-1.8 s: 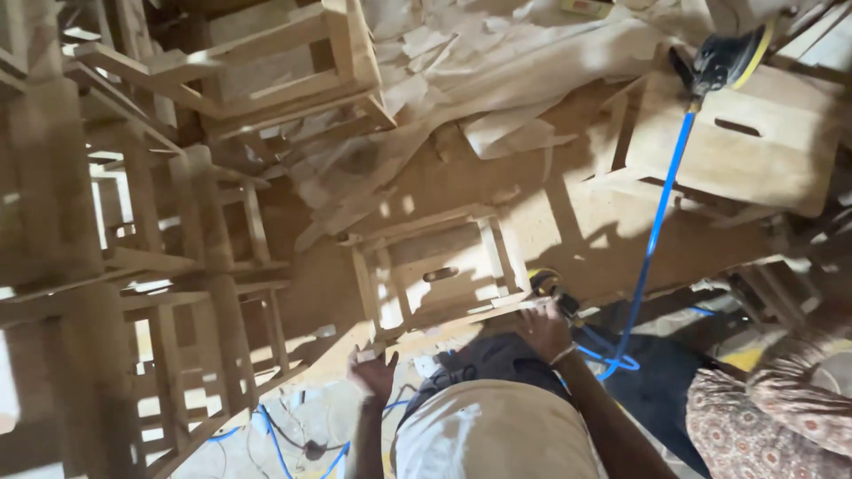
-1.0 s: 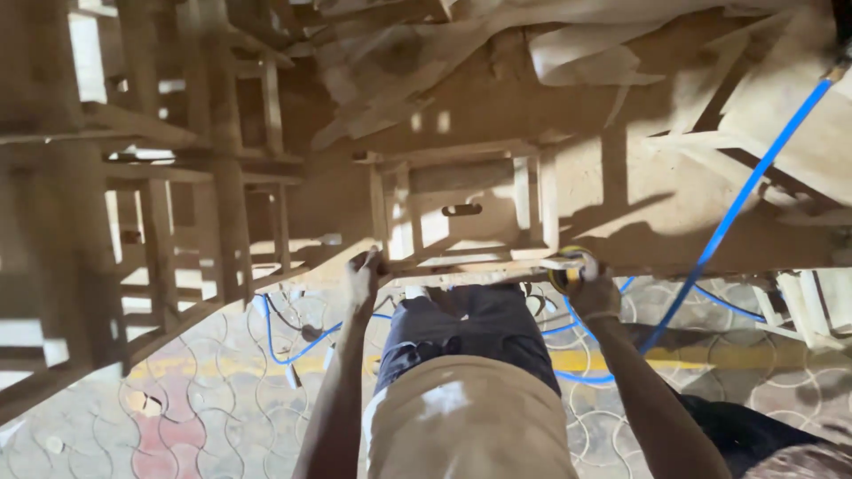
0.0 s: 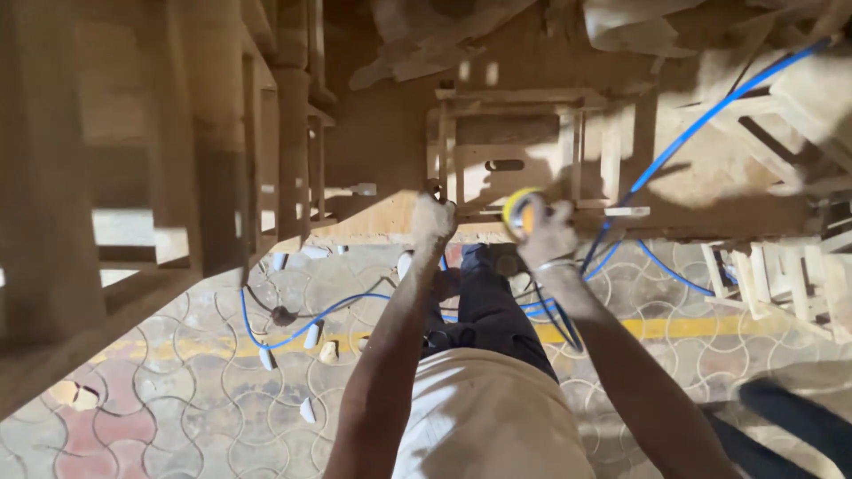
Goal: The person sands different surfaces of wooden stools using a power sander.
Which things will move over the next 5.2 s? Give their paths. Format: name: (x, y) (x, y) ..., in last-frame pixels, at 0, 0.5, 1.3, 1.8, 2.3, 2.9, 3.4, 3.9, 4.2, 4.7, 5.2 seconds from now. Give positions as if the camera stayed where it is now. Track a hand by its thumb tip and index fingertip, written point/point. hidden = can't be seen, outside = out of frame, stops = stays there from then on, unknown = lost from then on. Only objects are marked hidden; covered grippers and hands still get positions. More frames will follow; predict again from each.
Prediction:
yellow and orange orbital power sander: (527, 214) (486, 206) (529, 215) (579, 204) (495, 207) (547, 236) (656, 195) (658, 208) (620, 180) (624, 148) (600, 164)
left hand: (444, 203)/(439, 185) (442, 191)/(440, 176) (457, 192)/(449, 183) (459, 194)/(454, 184) (448, 192)/(447, 184) (453, 189)/(449, 180) (452, 187)/(448, 180) (461, 215)/(442, 191) (432, 188)/(461, 198) (444, 218)/(431, 197) (447, 218)/(430, 195)
right hand: (524, 237)/(534, 199) (487, 217)/(474, 196) (520, 243)/(528, 200) (571, 218)/(590, 182) (492, 238)/(495, 202) (537, 254)/(550, 226) (652, 209)/(680, 170) (649, 223)/(680, 184) (606, 180)/(623, 174) (615, 162)/(635, 136) (599, 181)/(607, 153)

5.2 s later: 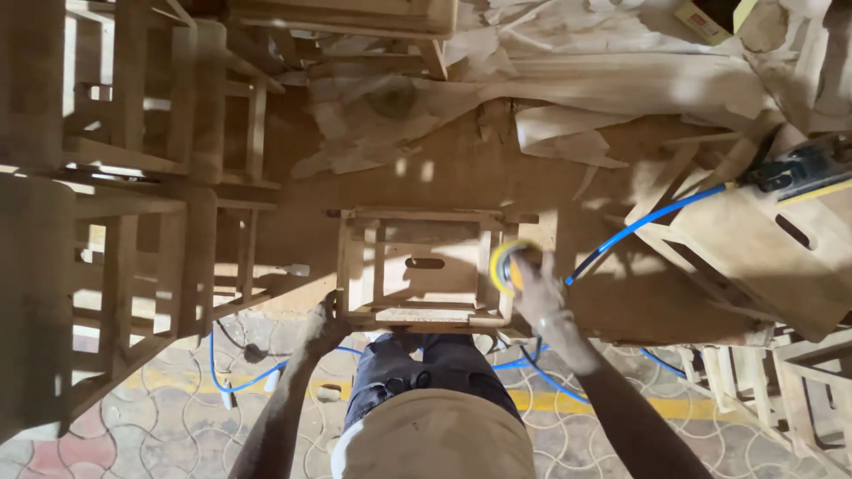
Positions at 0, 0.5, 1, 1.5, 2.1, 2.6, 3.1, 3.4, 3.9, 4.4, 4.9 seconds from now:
yellow and orange orbital power sander: (515, 269) (520, 297) (524, 227) (506, 259) (466, 214) (365, 215) (450, 203) (420, 204) (388, 242) (333, 246) (338, 285)
left hand: (358, 320)/(346, 294) (353, 319)/(342, 294) (361, 319)/(346, 291) (352, 320)/(349, 294) (360, 322)/(349, 306) (351, 321)/(339, 313) (340, 317)/(331, 308) (343, 318)/(330, 301) (334, 303)/(332, 297) (320, 332)/(344, 330) (324, 334)/(354, 333)
right hand: (515, 286)/(523, 258) (518, 307)/(525, 270) (518, 235)/(535, 197) (499, 267)/(529, 237) (461, 222)/(481, 189) (366, 240)/(355, 200) (444, 215)/(460, 181) (409, 211)/(414, 170) (389, 255)/(394, 216) (329, 254)/(330, 240) (329, 304)/(353, 274)

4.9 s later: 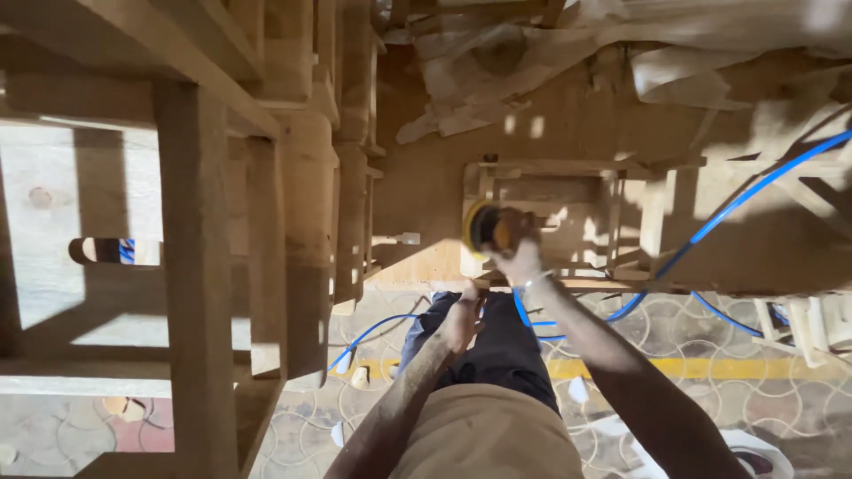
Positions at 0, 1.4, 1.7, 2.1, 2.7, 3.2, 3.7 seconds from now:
yellow and orange orbital power sander: (491, 229) (543, 287) (656, 296) (698, 263) (685, 139) (482, 148) (517, 163)
left hand: (467, 282)/(484, 283) (458, 271)/(497, 277) (493, 264)/(473, 244) (506, 259)/(485, 233) (494, 251)/(480, 236) (503, 263)/(479, 228) (502, 270)/(477, 236)
right hand: (482, 249)/(509, 216) (539, 321)/(537, 273) (650, 312)/(676, 282) (692, 276)/(722, 241) (670, 149)/(694, 114) (478, 167)/(456, 150) (513, 187)/(507, 152)

